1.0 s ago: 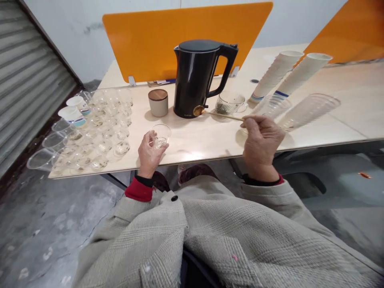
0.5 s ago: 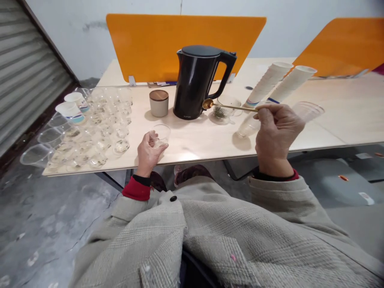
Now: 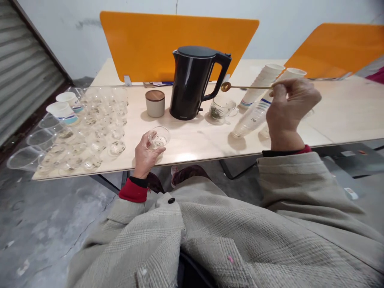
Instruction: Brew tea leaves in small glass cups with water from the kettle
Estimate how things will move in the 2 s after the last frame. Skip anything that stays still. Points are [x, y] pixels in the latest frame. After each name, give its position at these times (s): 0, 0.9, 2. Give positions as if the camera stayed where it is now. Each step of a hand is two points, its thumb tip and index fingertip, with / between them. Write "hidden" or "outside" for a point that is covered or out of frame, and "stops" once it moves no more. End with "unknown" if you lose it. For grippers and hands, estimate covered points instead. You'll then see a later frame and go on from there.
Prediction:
long gold spoon: [252, 87] hidden [227, 108]
clear plastic cup: [158, 139] [157, 138] [110, 155]
left hand: [164, 149]/[154, 132] [163, 146]/[153, 135] [123, 165]/[98, 157]

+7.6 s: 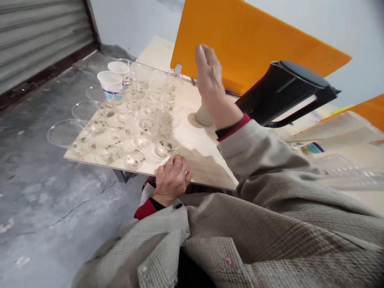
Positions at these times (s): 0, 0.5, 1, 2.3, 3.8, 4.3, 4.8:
clear plastic cup: hidden hidden hidden [370, 149] [218, 134] stops
beige ceramic tea canister: [204, 117] [204, 117] [204, 117] [204, 117] [206, 110] [220, 93] [230, 161]
round wooden lid: hidden [222, 96] [222, 96] [222, 96] [212, 97] [233, 79] [249, 155]
left hand: [189, 170]/[184, 157] [197, 159]/[191, 153] [208, 155]/[199, 145] [205, 156]/[198, 146] [201, 157]/[196, 146] [202, 157]/[197, 146] [215, 164]/[210, 149]
right hand: [201, 55]/[193, 51] [257, 180]/[253, 166] [363, 167]/[352, 160] outside/[371, 164] [207, 103]/[215, 88] [220, 87]/[237, 63] [236, 163]/[248, 138]

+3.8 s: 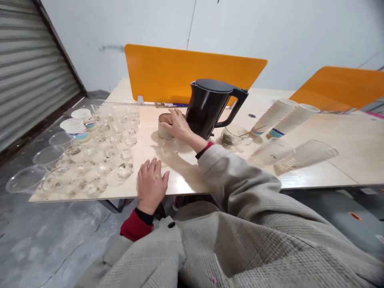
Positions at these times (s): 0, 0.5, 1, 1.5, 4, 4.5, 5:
long gold spoon: [243, 134] [243, 134] [243, 134] [243, 134] [260, 121] [245, 142] [191, 164]
beige ceramic tea canister: [166, 129] [167, 115] [186, 169] [172, 173] [171, 172] [173, 171] [175, 173]
round wooden lid: [166, 118] [170, 104] [193, 161] [174, 167] [211, 164] stops
left hand: [165, 171]/[160, 162] [166, 171]/[161, 162] [167, 176]/[163, 163] [179, 184]/[165, 156] [179, 182]/[164, 160] [181, 184]/[165, 160] [182, 186]/[167, 161]
right hand: [162, 124]/[166, 111] [162, 112]/[170, 93] [181, 171]/[188, 147] [162, 179]/[170, 152] [278, 117]/[272, 117] [270, 137]/[262, 140] [203, 159]/[197, 165]

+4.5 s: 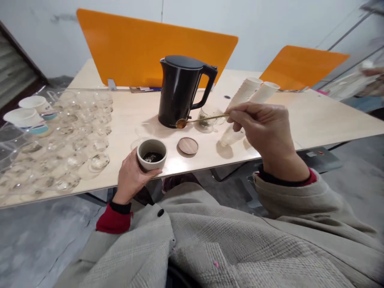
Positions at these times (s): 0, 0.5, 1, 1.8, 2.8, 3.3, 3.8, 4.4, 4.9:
long gold spoon: [207, 119] [163, 147] [163, 140] [159, 125] [212, 115] stops
beige ceramic tea canister: [152, 158] [154, 159] [154, 159] [154, 158] [152, 158] [153, 160] [165, 161] [160, 163] [167, 133]
round wooden lid: [188, 146] [188, 146] [188, 146] [188, 146] [188, 146] [185, 146] [180, 142] [159, 156] [174, 122]
left hand: [159, 168]/[142, 148] [161, 170]/[143, 148] [161, 171]/[144, 148] [161, 171]/[143, 148] [159, 167]/[142, 148] [161, 170]/[143, 149] [173, 173]/[152, 151] [170, 170]/[153, 151] [172, 178]/[156, 152]
right hand: [230, 113]/[223, 117] [174, 141]/[171, 148] [175, 133]/[173, 141] [171, 122]/[165, 126] [219, 111]/[217, 114] [184, 149]/[186, 134] [174, 153]/[174, 129] [154, 169]/[151, 144] [164, 137]/[164, 107]

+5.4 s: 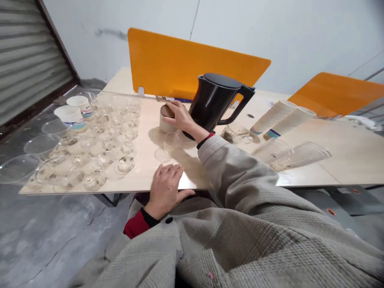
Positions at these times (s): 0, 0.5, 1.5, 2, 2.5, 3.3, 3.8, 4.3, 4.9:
black electric kettle: [211, 104] [211, 104] hidden hidden hidden [241, 147] [240, 147] [236, 145] [234, 145]
left hand: [194, 189]/[184, 167] [193, 188]/[183, 165] [174, 158]/[164, 140] [180, 162]/[170, 142] [185, 166]/[181, 150] [243, 177]/[212, 146] [257, 179]/[220, 152] [251, 175]/[217, 152] [248, 172]/[217, 152]

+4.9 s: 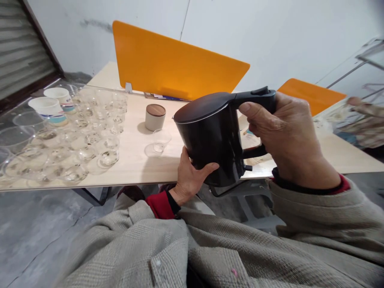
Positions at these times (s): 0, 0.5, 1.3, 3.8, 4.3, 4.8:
black electric kettle: [211, 139] [209, 138] [208, 138] hidden [195, 103] [195, 103]
left hand: [221, 162]/[197, 146] [218, 161]/[196, 146] [219, 161]/[197, 147] [164, 164]/[162, 151] [159, 152]/[146, 134] [167, 146]/[154, 128]

